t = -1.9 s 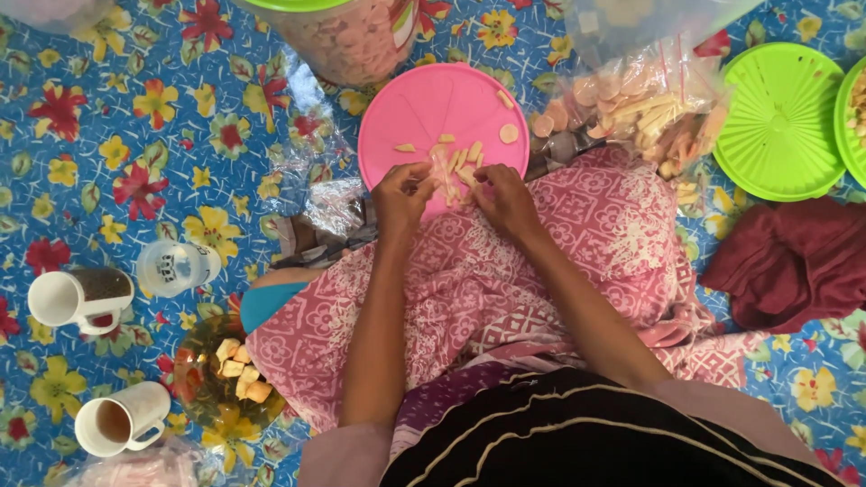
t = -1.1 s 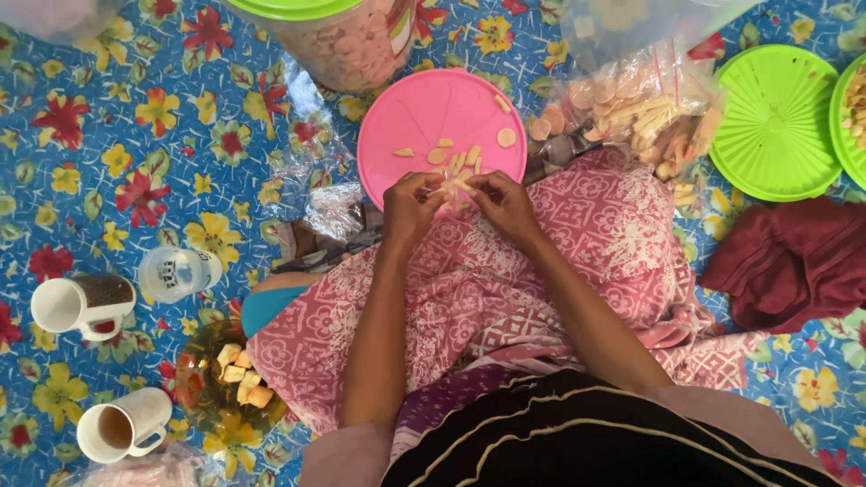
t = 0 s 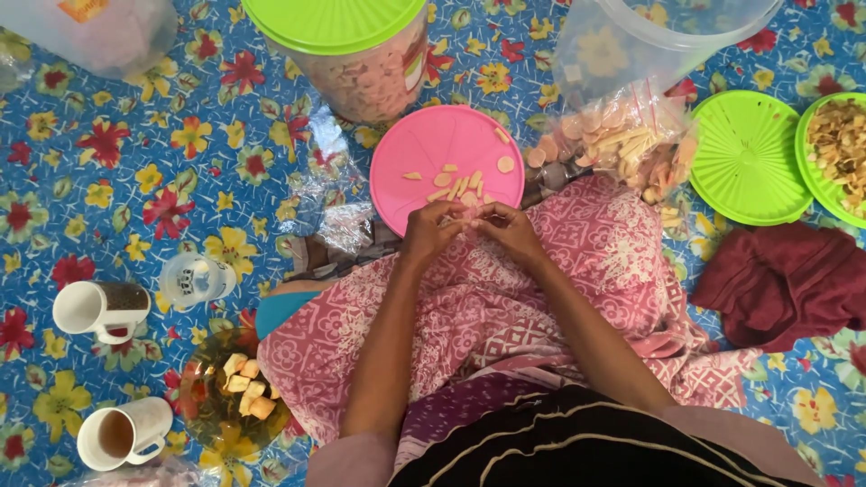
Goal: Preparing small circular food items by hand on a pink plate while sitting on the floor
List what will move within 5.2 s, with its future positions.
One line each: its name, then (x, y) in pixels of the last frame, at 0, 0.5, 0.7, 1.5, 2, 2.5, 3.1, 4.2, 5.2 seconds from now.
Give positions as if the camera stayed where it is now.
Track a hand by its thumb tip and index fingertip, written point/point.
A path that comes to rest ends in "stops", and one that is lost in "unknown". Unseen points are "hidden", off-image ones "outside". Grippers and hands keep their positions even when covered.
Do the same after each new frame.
small clear plastic snack bag: (470, 218) (469, 210) (460, 204) (455, 200) (467, 204) (472, 214) (472, 208) (464, 210) (468, 218)
left hand: (466, 229)/(466, 209) (466, 220)/(468, 201) (447, 208)/(446, 191) (448, 201)/(446, 184) (459, 209)/(456, 188) (459, 220)/(462, 199) (472, 229)/(465, 193) (461, 205)/(459, 197) (464, 222)/(455, 186)
right hand: (472, 224)/(473, 212) (475, 211)/(478, 205) (480, 201)/(484, 192) (476, 190)/(479, 179) (492, 203)/(498, 194) (490, 209)/(495, 201) (481, 215)/(487, 201) (479, 210)/(484, 193) (485, 217)/(491, 192)

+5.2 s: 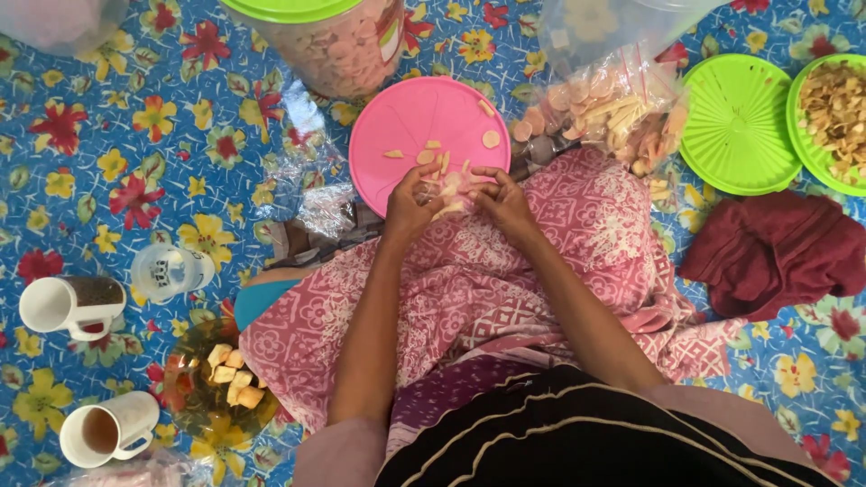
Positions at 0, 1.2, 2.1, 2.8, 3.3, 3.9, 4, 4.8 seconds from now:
left hand: (448, 200)/(437, 163) (435, 183)/(430, 154) (435, 187)/(436, 167) (448, 198)/(446, 185) (454, 206)/(453, 192) (440, 181)/(441, 174) stops
right hand: (469, 194)/(475, 168) (464, 168)/(468, 156) (465, 175)/(464, 164) (458, 200)/(459, 188) (454, 209)/(457, 192) (451, 192)/(454, 180) (452, 189)/(457, 170) (451, 189)/(452, 184)

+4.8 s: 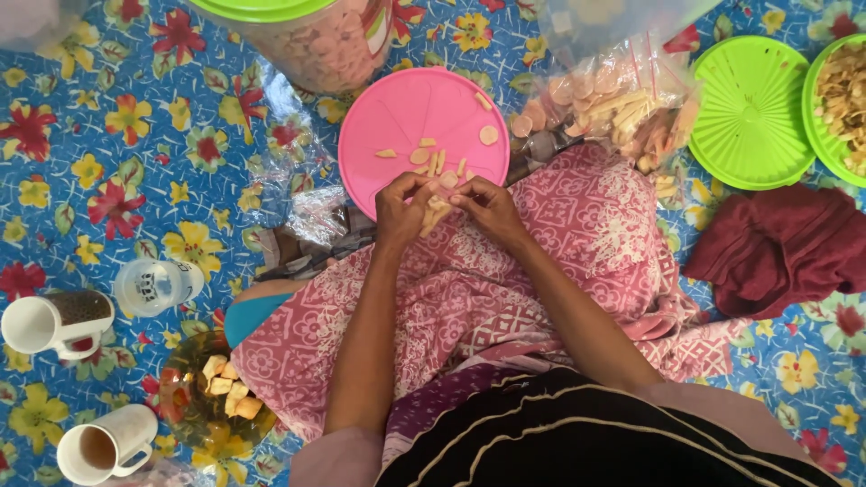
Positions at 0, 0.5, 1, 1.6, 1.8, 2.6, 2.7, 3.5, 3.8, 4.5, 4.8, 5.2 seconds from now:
small clear plastic snack bag: (438, 206) (440, 203) (528, 111) (525, 93) stops
small clear plastic snack bag: hidden hidden hidden hidden hidden (280, 180) (280, 174) (454, 207) (450, 201) (466, 175) (472, 173) (455, 179)
left hand: (435, 186)/(436, 183) (408, 174)/(408, 163) (406, 179)/(400, 165) (307, 171)/(308, 162) (276, 184)/(275, 180) (281, 196)/(258, 189) (282, 183)/(263, 181) (448, 245)/(444, 224) (433, 246)/(431, 230) (402, 219)/(408, 204) (345, 216)/(335, 190) (439, 195)/(424, 167)
right hand: (447, 201)/(448, 195) (460, 206)/(457, 197) (545, 135)/(564, 108) (496, 178)/(496, 164) (495, 179)/(495, 167) (488, 178)/(487, 167) (489, 179)/(488, 168) (478, 192)/(466, 193) (478, 191)/(472, 189) (488, 176)/(491, 177) (487, 176)/(490, 174) (476, 190)/(477, 182)

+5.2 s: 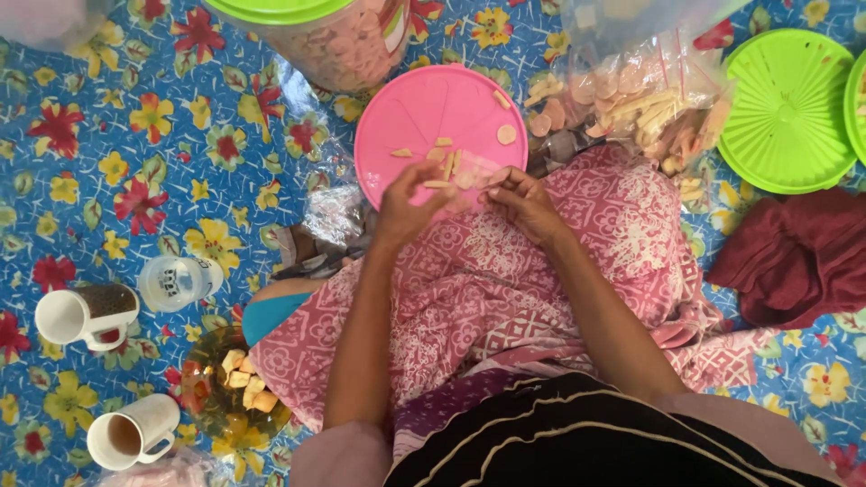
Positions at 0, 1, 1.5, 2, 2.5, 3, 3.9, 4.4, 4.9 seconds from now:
small clear plastic snack bag: (471, 180) (465, 200) (469, 200) (469, 199) (467, 198) (466, 203) (449, 198) (431, 186) (446, 190)
left hand: (454, 196)/(440, 168) (443, 195)/(445, 191) (475, 210)/(472, 200) (462, 203)/(462, 197) (463, 207)/(452, 211) (458, 206)/(461, 193) (438, 202)/(433, 189) (424, 191)/(418, 176) (436, 197)/(436, 182)
right hand: (492, 191)/(493, 182) (487, 206)/(486, 197) (471, 216)/(473, 213) (472, 212)/(474, 210) (478, 205)/(470, 208) (488, 205)/(479, 206) (485, 203)/(478, 192) (466, 183)/(462, 167) (457, 189)/(461, 181)

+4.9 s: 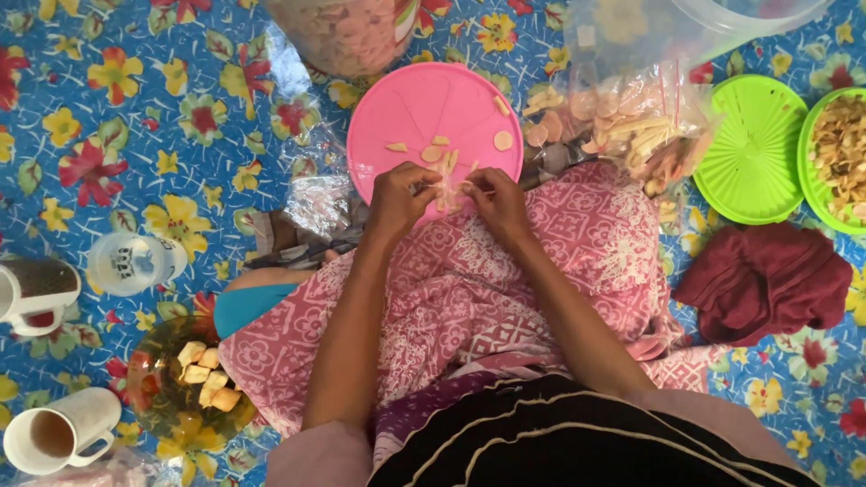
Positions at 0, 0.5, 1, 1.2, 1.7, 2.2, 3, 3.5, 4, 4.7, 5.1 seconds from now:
small clear plastic snack bag: (449, 188) (453, 201) (459, 209) (456, 212) (421, 178) (411, 167) (422, 174) (440, 198) (445, 205) (445, 202) (443, 197)
left hand: (439, 194)/(442, 179) (447, 205)/(451, 188) (452, 223)/(460, 204) (452, 222)/(460, 204) (413, 193)/(418, 175) (405, 173)/(406, 158) (416, 182)/(418, 164) (427, 197)/(434, 182) (435, 209)/(443, 187) (448, 211)/(455, 184) (444, 205)/(453, 182)
right hand: (459, 188)/(465, 180) (459, 201)/(460, 190) (460, 212)/(466, 204) (465, 215)/(469, 210) (467, 209)/(470, 203) (456, 173)/(456, 161) (457, 176)/(455, 167) (460, 204)/(463, 195) (462, 209)/(465, 200) (458, 209)/(461, 199) (461, 200)/(463, 191)

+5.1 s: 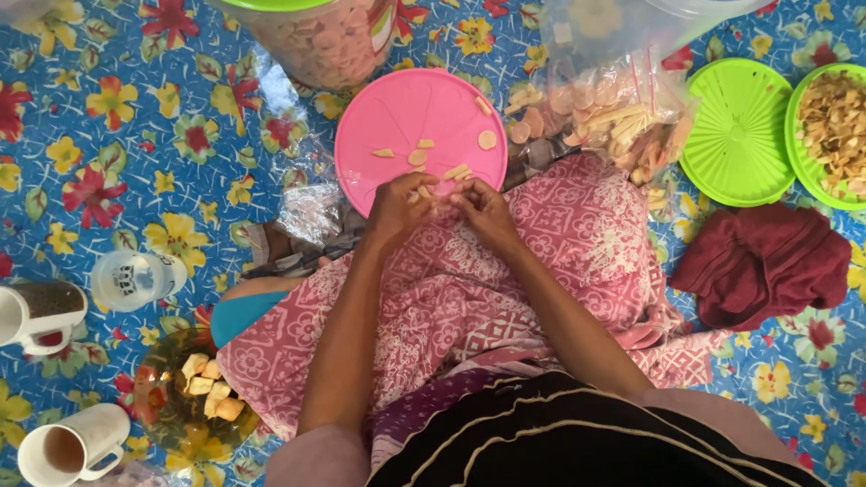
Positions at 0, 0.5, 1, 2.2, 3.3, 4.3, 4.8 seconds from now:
small clear plastic snack bag: (433, 198) (424, 189) (428, 192) (436, 205) (431, 201) (437, 213) (523, 104)
left hand: (435, 206)/(442, 182) (426, 192)/(434, 165) (429, 197)/(435, 167) (439, 218)/(444, 184) (430, 186)/(431, 179) (433, 194)/(434, 201) (387, 169)/(391, 160)
right hand: (450, 199)/(452, 190) (459, 174)/(456, 162) (447, 195)/(450, 186) (450, 208)/(452, 198) (446, 199)/(452, 187) (449, 214)/(449, 213) (546, 122)/(551, 99)

